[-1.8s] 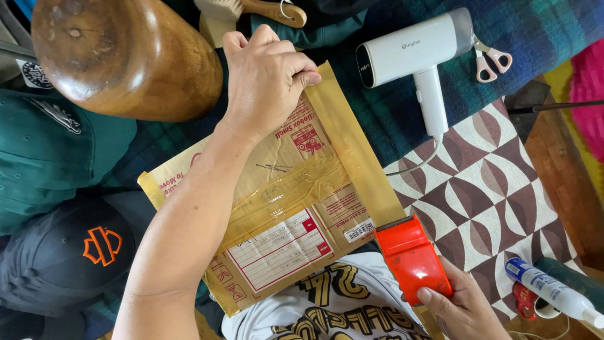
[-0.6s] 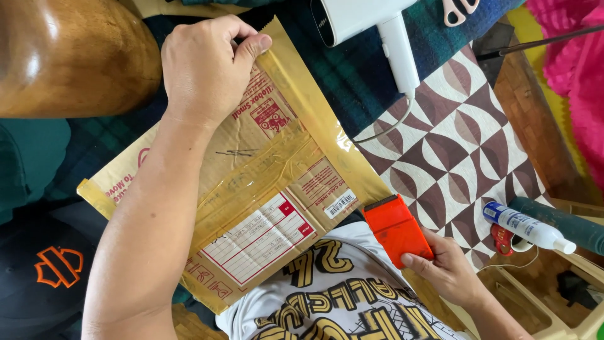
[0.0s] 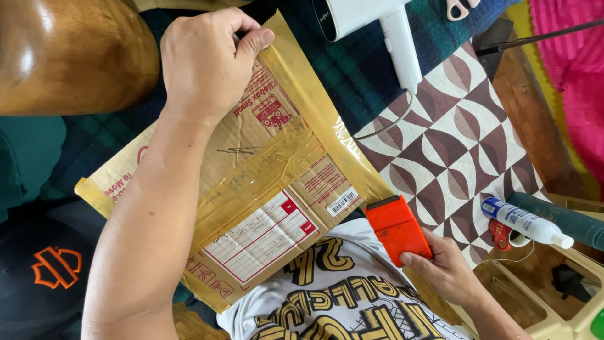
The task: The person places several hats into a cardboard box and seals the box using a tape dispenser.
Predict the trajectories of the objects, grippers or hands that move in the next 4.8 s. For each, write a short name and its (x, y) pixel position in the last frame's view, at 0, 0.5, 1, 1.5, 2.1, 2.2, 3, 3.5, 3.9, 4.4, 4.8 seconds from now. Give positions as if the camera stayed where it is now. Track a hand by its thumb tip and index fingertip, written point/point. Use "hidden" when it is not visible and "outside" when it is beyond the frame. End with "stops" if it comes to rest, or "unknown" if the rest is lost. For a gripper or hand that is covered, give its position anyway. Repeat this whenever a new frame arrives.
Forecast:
cardboard box with yellow tape and white label: (236, 173) (236, 174) (239, 174) (242, 178) (241, 181) (241, 182) (240, 182) (237, 192) (233, 201) (222, 196) (227, 217)
red tape dispenser: (399, 231) (401, 220) (391, 107) (370, 100) stops
left hand: (272, 31)/(256, 38) (270, 32)/(254, 31) (266, 26)/(242, 14) (285, 65)/(286, 67) (300, 62)/(289, 68) (299, 60)/(281, 70) (272, 26)/(252, 48) (187, 263)/(139, 237) (144, 290)/(127, 239) (142, 257)/(144, 229) (172, 284)/(125, 248)
right hand: (403, 254)/(401, 255) (397, 227)/(412, 236) (380, 141)/(395, 143) (388, 142)/(375, 129) (332, 176)/(353, 134) (356, 186)/(363, 147) (260, 131)/(311, 65) (284, 161)/(300, 74) (312, 137)/(306, 97) (309, 147)/(301, 130) (310, 168)/(291, 126)

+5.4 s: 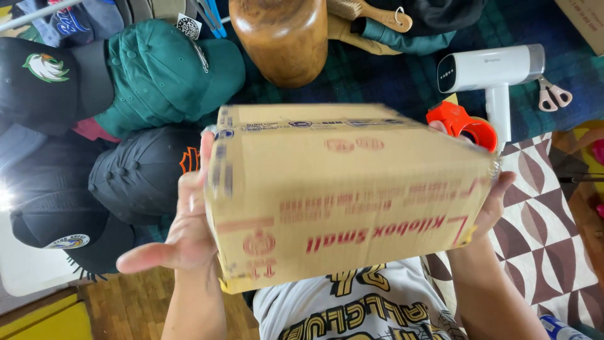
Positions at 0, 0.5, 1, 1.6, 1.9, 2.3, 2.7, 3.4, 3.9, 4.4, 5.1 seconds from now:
cardboard box with yellow tape and white label: (349, 194) (335, 183) (332, 146) (328, 189) (321, 186) (330, 166) (399, 129) outside (598, 194) (550, 184) (545, 189)
left hand: (152, 211)/(234, 161) (213, 226)/(201, 193) (247, 219)/(224, 186) (259, 249)/(251, 220) (268, 249)/(241, 209) (251, 231)/(233, 181) (294, 169)/(289, 135) (516, 121)/(516, 87) (444, 130)/(431, 95) (437, 132)/(422, 98) (440, 133)/(426, 100)
right hand: (508, 178)/(484, 155) (454, 198)/(447, 122) (531, 172)/(458, 112) (430, 184)/(406, 165) (397, 198)/(395, 163) (408, 197)/(404, 156) (468, 182)/(464, 146) outside (577, 256)/(574, 240) (541, 225)/(535, 217) (593, 240)/outside

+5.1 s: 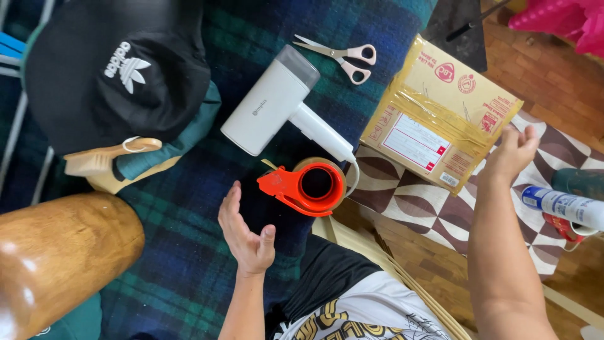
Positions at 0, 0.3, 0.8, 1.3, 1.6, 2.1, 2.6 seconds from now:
cardboard box with red and white labels: hidden hidden outside outside outside (230, 260) (184, 334)
left hand: (269, 228)/(237, 190) (267, 226)/(238, 190) (263, 223)/(234, 191) (262, 229)/(231, 193) (235, 235)/(215, 192) outside outside
right hand: (506, 128)/(526, 123) outside outside outside outside (381, 214)/(363, 198) (253, 324)/(251, 253)

